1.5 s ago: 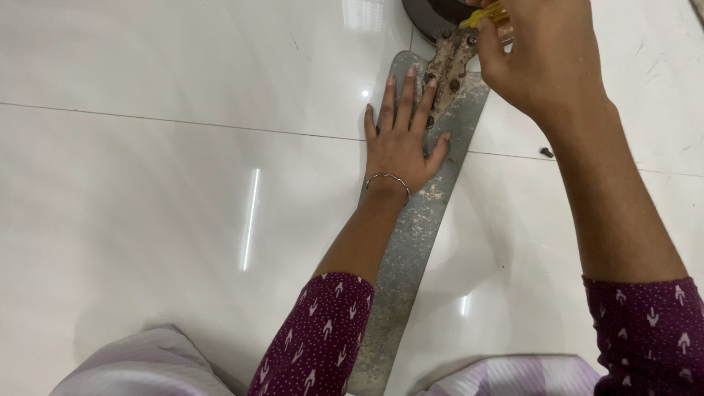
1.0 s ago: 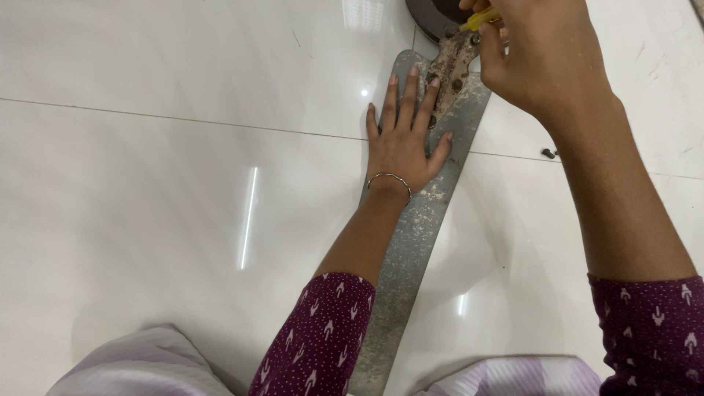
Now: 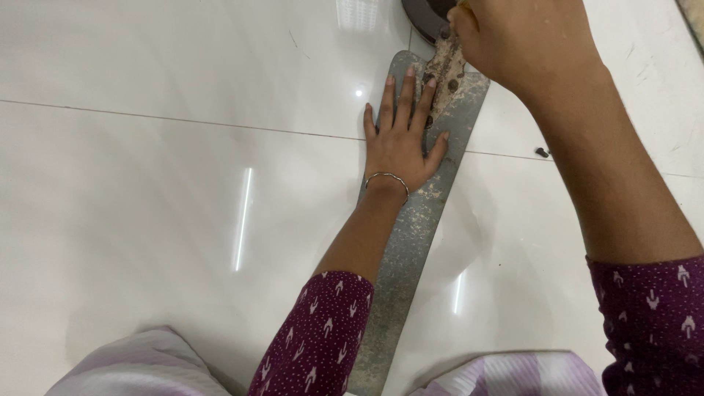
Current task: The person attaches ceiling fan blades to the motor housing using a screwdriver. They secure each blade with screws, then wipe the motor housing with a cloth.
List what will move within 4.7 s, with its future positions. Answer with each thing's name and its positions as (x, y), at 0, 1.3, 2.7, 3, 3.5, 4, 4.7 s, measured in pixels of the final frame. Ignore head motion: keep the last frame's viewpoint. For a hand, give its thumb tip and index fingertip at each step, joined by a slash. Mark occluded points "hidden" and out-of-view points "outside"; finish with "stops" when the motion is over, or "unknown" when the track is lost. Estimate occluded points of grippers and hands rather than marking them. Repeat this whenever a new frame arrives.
yellow screwdriver: hidden hidden (475, 3) (464, 7) (447, 13) (507, 82) (575, 108)
right hand: (470, 7)/(477, 15) (424, 9)/(434, 8) (496, 6)/outside (447, 1)/(468, 1) (455, 16)/(451, 5) (508, 100)/(515, 98) (475, 128)/(477, 111)

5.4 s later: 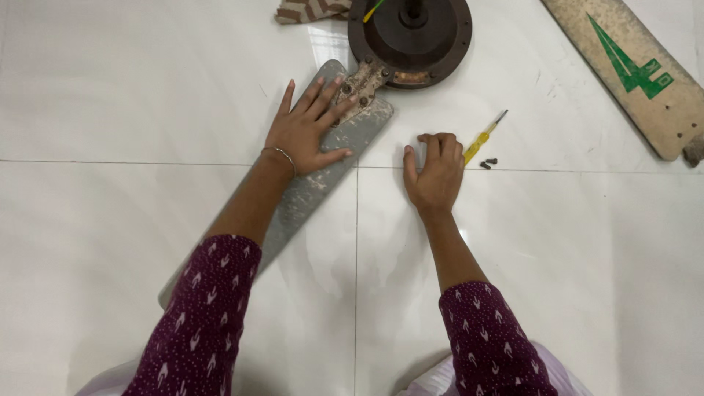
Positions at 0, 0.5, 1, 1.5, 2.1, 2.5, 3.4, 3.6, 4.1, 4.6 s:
ceiling fan motor with attached blades: (410, 29) (418, 34) (418, 31) (411, 27) (398, 22) (405, 17) (396, 9) stops
speckled beige fan blade with green logo: (616, 57) (616, 57) (616, 57) (616, 57) (616, 57) (616, 57) (616, 57) (614, 53) (614, 75) (523, 128)
left hand: (354, 153)/(357, 101) (284, 69)/(265, 28) (422, 101)/(353, 57) (422, 90)/(346, 44) (397, 83)/(348, 41) (391, 79)/(356, 43) (387, 79)/(337, 43) (385, 78)/(337, 43) (377, 77)/(329, 44) (367, 83)/(339, 53)
right hand: (410, 153)/(422, 142) (416, 151)/(423, 142) (414, 147)/(422, 139) (406, 147)/(422, 132) (410, 88)/(445, 60) (408, 86)/(444, 60) (516, 90)/(532, 57) (604, 144)/(660, 90) (687, 148)/(686, 150) unknown

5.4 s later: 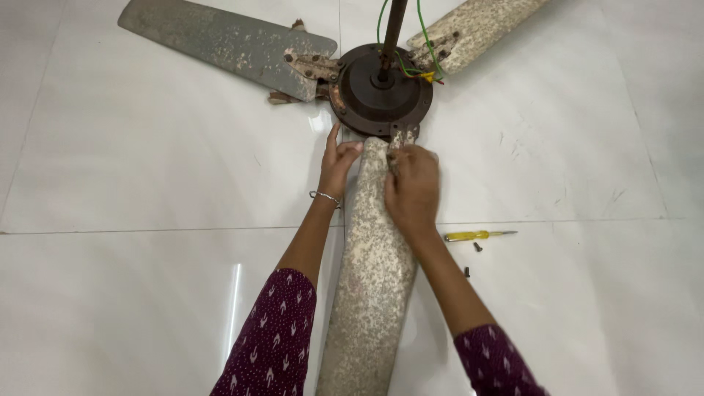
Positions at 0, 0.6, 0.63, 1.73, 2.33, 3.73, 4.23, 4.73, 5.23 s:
speckled beige fan blade with green logo: (368, 280) (386, 276) (387, 276) (380, 267) stops
small dark screw: (477, 246) (477, 246) (477, 246) (477, 246) (488, 258) (379, 117) stops
left hand: (359, 142)/(340, 121) (366, 104)/(357, 113) (365, 103)/(359, 112) (383, 123)/(359, 102) (479, 228)/(464, 239) (350, 162)/(351, 173) (353, 161)/(352, 171) (352, 161)/(350, 178) (352, 160)/(350, 179)
right hand: (392, 167)/(396, 150) (420, 178)/(433, 164) (419, 177)/(432, 164) (468, 264)/(482, 251) (467, 247)/(471, 244) (377, 120)/(378, 112) (372, 122)/(383, 119) (372, 119)/(382, 121) (371, 120)/(382, 113)

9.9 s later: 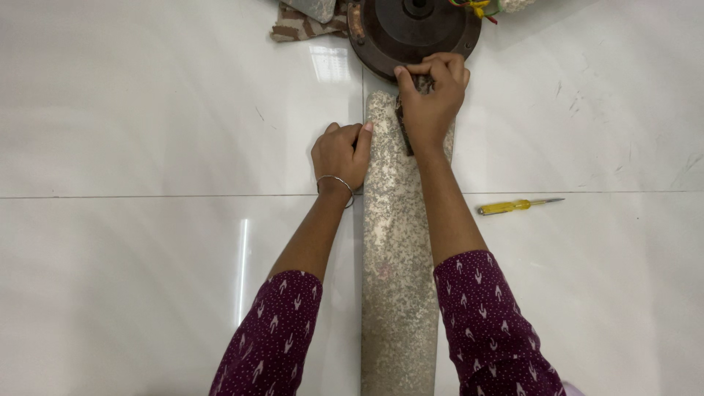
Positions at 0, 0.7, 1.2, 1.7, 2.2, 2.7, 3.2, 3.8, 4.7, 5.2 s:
small dark screw: hidden hidden hidden hidden (354, 136) (403, 107) (441, 72) (431, 80) (431, 70) (423, 77)
left hand: (369, 122)/(362, 150) (362, 120)/(360, 149) (366, 122)/(360, 152) (367, 123)/(360, 151) (370, 123)/(358, 134) (402, 98)/(384, 70) (363, 124)/(345, 84) (360, 146)/(344, 118) (366, 147)/(346, 120) (366, 147)/(346, 121)
right hand: (397, 71)/(408, 74) (400, 74)/(412, 77) (406, 81)/(406, 70) (404, 80)/(409, 72) (415, 93)/(426, 73) (390, 119)/(390, 104) (440, 73)/(441, 69) (432, 87)/(436, 70) (436, 78)/(437, 64) (428, 83)/(421, 70)

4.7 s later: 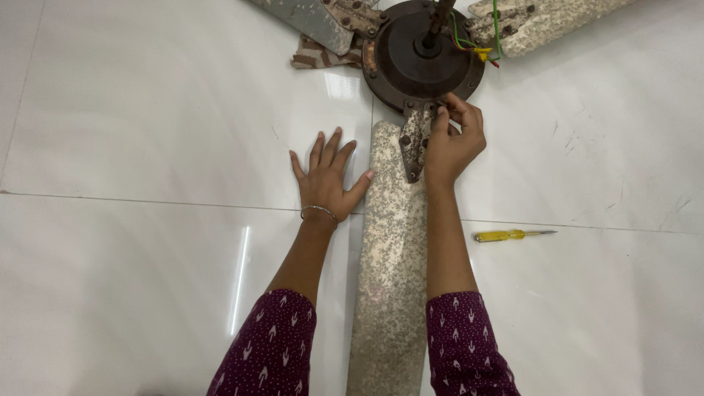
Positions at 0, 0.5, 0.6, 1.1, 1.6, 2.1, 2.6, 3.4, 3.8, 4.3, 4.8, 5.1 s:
right hand: (443, 111)/(445, 98) (435, 115)/(429, 103) (434, 115)/(427, 101) (429, 104)/(432, 103) (434, 98)/(434, 96) (429, 100)/(438, 99) (429, 97)/(442, 113) (430, 96)/(438, 109) (429, 94)/(439, 113) (429, 96)/(436, 103) (430, 91)/(440, 111) (429, 95)/(436, 111)

